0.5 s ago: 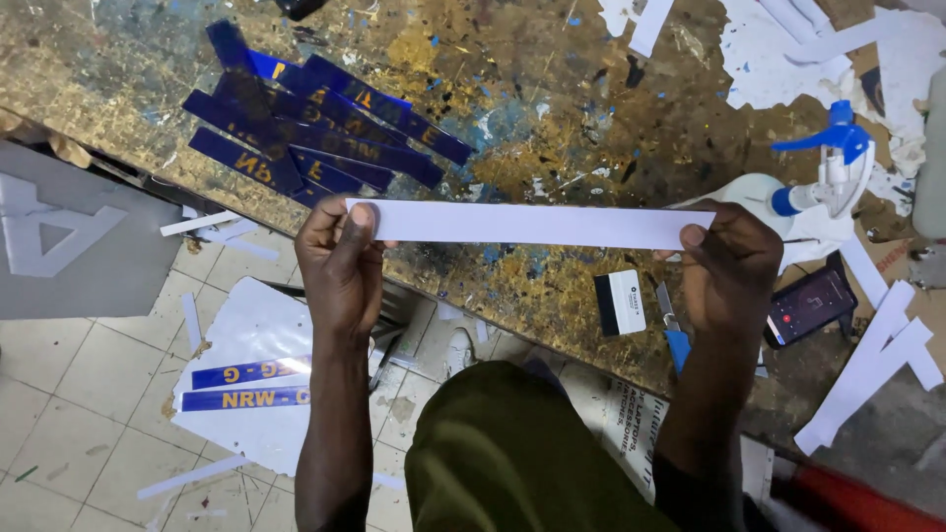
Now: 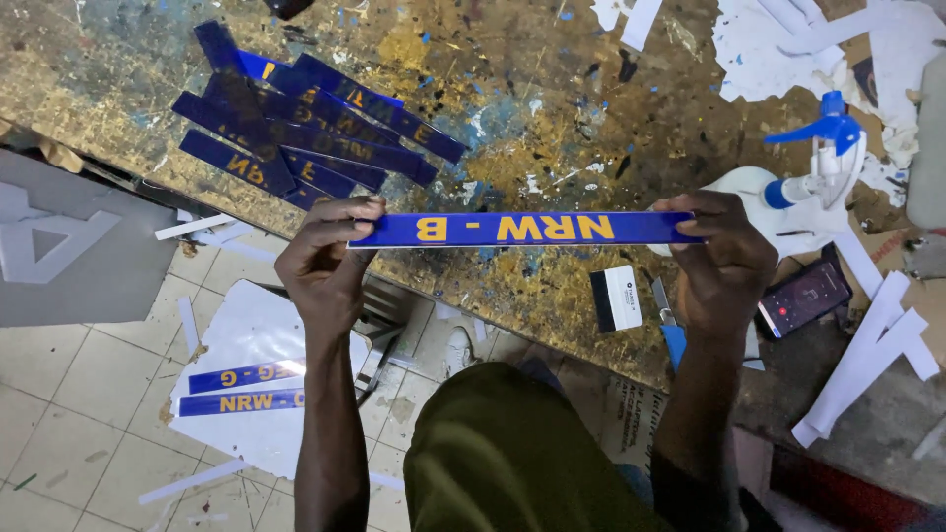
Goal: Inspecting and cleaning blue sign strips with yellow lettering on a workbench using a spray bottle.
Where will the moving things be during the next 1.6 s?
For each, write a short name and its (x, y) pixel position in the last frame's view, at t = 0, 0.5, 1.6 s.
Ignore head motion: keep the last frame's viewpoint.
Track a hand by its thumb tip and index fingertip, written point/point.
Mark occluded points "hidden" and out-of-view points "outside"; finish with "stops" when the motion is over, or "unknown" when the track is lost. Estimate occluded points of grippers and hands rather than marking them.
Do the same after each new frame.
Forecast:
blue sign strip lettered NRW - B: (525, 229) (514, 235) (506, 271)
left hand: (371, 234)/(366, 230) (356, 240)/(356, 247) (345, 283)/(341, 288)
right hand: (673, 238)/(685, 231) (648, 238)/(669, 235) (637, 274)/(645, 280)

